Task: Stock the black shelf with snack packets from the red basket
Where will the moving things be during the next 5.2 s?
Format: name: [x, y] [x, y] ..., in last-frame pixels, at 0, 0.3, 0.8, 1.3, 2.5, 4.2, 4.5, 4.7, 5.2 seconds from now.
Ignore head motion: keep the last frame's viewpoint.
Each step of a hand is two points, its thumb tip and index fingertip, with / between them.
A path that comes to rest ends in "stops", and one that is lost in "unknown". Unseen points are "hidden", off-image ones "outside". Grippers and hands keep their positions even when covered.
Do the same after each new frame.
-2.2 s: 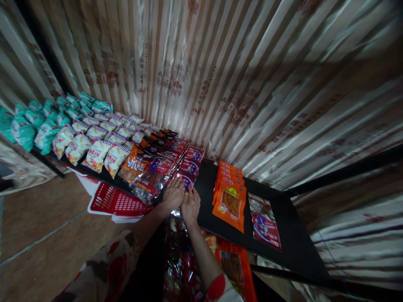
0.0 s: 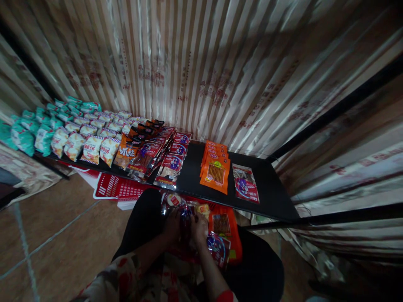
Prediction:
red and silver snack packet: hidden [186, 225] [190, 226] [193, 228] [192, 213] [194, 193] [192, 190] [190, 188] [183, 183]
left hand: [181, 226]/[181, 211] [180, 225]/[181, 213] [181, 223]/[180, 206] [187, 224]/[185, 217] [189, 210]/[187, 209] [195, 194]/[198, 196] [193, 193]/[195, 191] [188, 189]/[191, 189] [174, 182]/[177, 181]
right hand: [193, 215]/[192, 213] [190, 216]/[188, 214] [197, 210]/[193, 208] [200, 206]/[197, 207] [202, 196]/[202, 195] [197, 195]/[203, 192] [194, 192]/[200, 191] [193, 192]/[200, 190] [187, 186]/[195, 181]

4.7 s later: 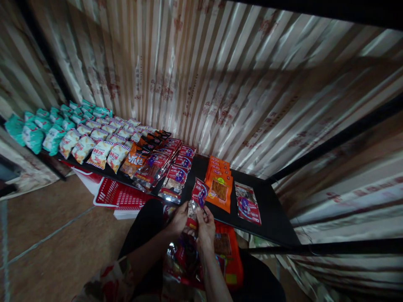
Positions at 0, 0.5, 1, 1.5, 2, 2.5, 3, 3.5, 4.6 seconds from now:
red and silver snack packet: [196, 204] [189, 198] [179, 184] [177, 177] [180, 171] [183, 166] [186, 156] [188, 153] [189, 153]
left hand: [195, 205]/[196, 204] [180, 196]/[183, 195] [173, 188]/[174, 180] [175, 179]/[178, 176] [179, 173]/[181, 171] [183, 168]/[185, 166] [189, 157]/[189, 155] [191, 150]/[190, 150] [191, 155]/[190, 151]
right hand: [199, 208]/[204, 207] [193, 201]/[199, 196] [182, 184]/[187, 180] [180, 177]/[185, 174] [182, 174]/[186, 171] [186, 169]/[189, 166] [191, 158]/[192, 155] [192, 151]/[191, 152] [195, 149]/[194, 148]

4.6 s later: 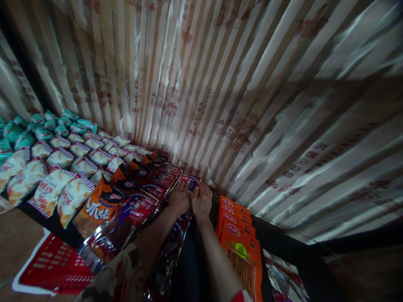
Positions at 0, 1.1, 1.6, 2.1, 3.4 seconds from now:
red and silver snack packet: [187, 190] [187, 193] [183, 200] stops
left hand: [190, 195]/[190, 186] [191, 196]/[189, 187] [194, 220]/[194, 209] outside/[216, 297] outside
right hand: [197, 188]/[195, 183] [206, 184]/[196, 183] [207, 222]/[198, 215] outside outside

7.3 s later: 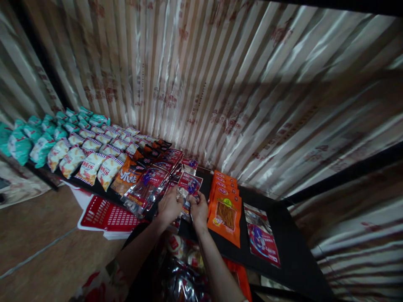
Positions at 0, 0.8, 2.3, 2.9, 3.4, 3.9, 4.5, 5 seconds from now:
red and silver snack packet: [186, 194] [185, 176] stops
left hand: [180, 197]/[178, 186] [184, 185]/[184, 178] [191, 173]/[191, 169] [191, 174]/[191, 168] [190, 174]/[191, 168] [191, 174]/[191, 168] [192, 174]/[192, 168] [199, 190]/[201, 186]
right hand: [191, 195]/[194, 191] [190, 177]/[191, 175] [191, 176]/[192, 172] [193, 178]/[192, 176] [192, 173]/[192, 170] [194, 171]/[191, 168] [198, 173]/[194, 171] [207, 188]/[201, 186]

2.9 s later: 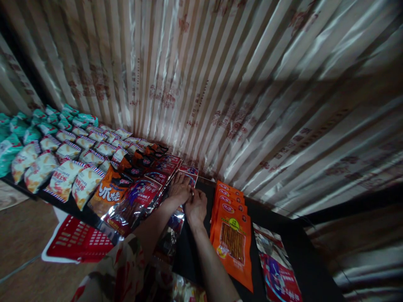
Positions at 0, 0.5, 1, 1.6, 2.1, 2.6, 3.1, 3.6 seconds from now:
left hand: [189, 186]/[189, 179] [188, 186]/[189, 179] [189, 187]/[188, 179] [190, 187]/[190, 179] [198, 210]/[201, 204] [212, 271]/[219, 256] outside outside
right hand: [191, 192]/[190, 189] [190, 187]/[190, 181] [193, 185]/[189, 179] [198, 188]/[193, 183] [208, 211]/[201, 204] [228, 283]/[217, 260] unknown

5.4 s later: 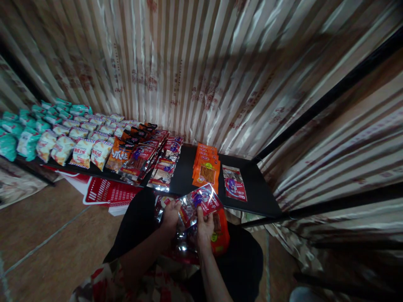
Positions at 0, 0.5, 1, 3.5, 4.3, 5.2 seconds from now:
red and silver snack packet: [197, 206] [199, 206] [197, 206] [172, 180] [168, 169] [168, 160]
left hand: [182, 200]/[181, 204] [184, 209]/[190, 201] [190, 208]/[195, 203] [169, 174]/[170, 167] [166, 165]/[164, 160] [167, 167]/[166, 160]
right hand: [201, 208]/[202, 204] [203, 206]/[203, 204] [197, 203]/[201, 202] [177, 166]/[179, 171] [173, 167]/[178, 165] [173, 161]/[177, 156]

